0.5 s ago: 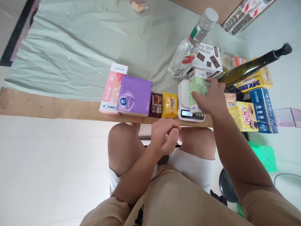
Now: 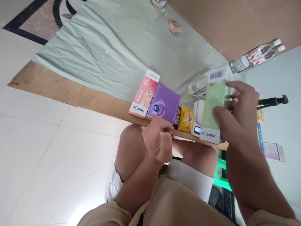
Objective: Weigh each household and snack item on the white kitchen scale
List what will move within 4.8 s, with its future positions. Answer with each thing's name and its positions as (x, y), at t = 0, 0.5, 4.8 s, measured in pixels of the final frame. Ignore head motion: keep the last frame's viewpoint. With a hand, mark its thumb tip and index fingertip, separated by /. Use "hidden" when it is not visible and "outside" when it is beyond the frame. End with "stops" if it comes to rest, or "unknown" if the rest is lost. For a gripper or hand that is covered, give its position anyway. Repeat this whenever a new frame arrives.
light green toothpaste box: (215, 104) (151, 82) (180, 90)
blue toothpaste box: (260, 137) (260, 137) (250, 114)
left hand: (169, 132)/(175, 133) (133, 111)/(131, 98) (248, 156)/(248, 138)
right hand: (212, 111)/(222, 84) (147, 85)/(148, 62) unknown

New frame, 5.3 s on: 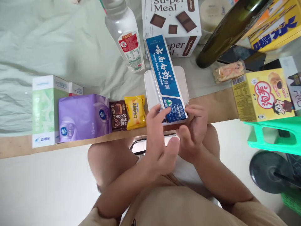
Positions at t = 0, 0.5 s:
blue toothpaste box: (166, 78) (155, 89)
right hand: (182, 126)/(185, 112) (249, 25)/(213, 38)

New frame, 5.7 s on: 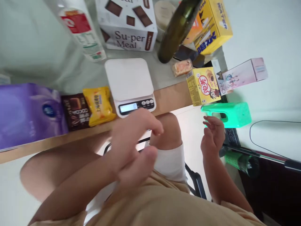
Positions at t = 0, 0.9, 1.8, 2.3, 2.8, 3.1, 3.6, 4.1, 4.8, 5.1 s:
yellow cream puff box: (204, 86) (226, 85) (126, 69) (126, 69) (126, 69) (127, 71) (92, 59) (37, 61) (31, 48) (31, 55)
left hand: (178, 125)/(175, 95) (237, 134)/(211, 95) (69, 129)/(85, 100) unknown
right hand: (203, 126)/(206, 120) (220, 116)/(230, 103) (169, 98)/(166, 84) (179, 98)/(172, 90) (169, 98)/(164, 86) (148, 100)/(151, 77) (113, 83)/(113, 54) (24, 59)/(55, 50) (36, 22)/(37, 42) (35, 24)/(42, 48)

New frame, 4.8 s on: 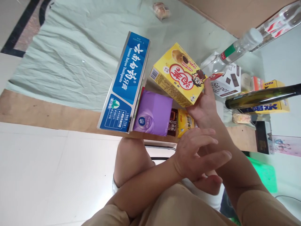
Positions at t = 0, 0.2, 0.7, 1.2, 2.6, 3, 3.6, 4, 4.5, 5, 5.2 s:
yellow cream puff box: (179, 75) (173, 77) (167, 81) stops
clear-wrapped pastry snack: (242, 118) (242, 118) (242, 118) (242, 118) (245, 116) (261, 121) (228, 115) (228, 115) (228, 115) (249, 123) (238, 121)
left hand: (234, 179)/(229, 155) (233, 184)/(226, 153) (232, 185)/(226, 153) (232, 182)/(226, 150) (258, 124)/(248, 113) (299, 146)/(266, 116) (250, 132)/(237, 115) (216, 119)/(210, 126) (229, 129)/(218, 113) (272, 155)/(241, 126) (295, 182)/(247, 132)
right hand: (207, 73)/(188, 75) (202, 71)/(184, 77) (204, 86)/(194, 89) (199, 86)/(191, 87) (253, 120)/(248, 115) (263, 137)/(266, 120) (242, 133)/(239, 120) (243, 134)/(240, 122) (234, 131)/(233, 116) unknown

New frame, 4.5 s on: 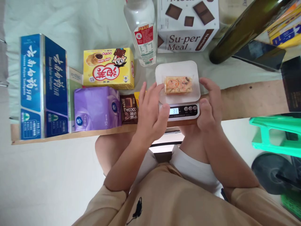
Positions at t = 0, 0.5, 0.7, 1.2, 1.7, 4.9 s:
clear-wrapped pastry snack: (178, 85) (171, 92) (136, 99) (116, 112) (115, 109) hidden
left hand: (167, 107)/(168, 86) (198, 138)/(186, 96) (168, 193)/(164, 110) (115, 141)/(132, 126) (151, 150)/(150, 147) (96, 63)/(137, 64)

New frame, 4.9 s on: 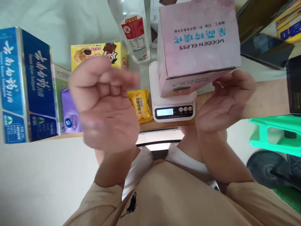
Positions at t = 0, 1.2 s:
right hand: (242, 102)/(228, 75) (229, 103)/(222, 85)

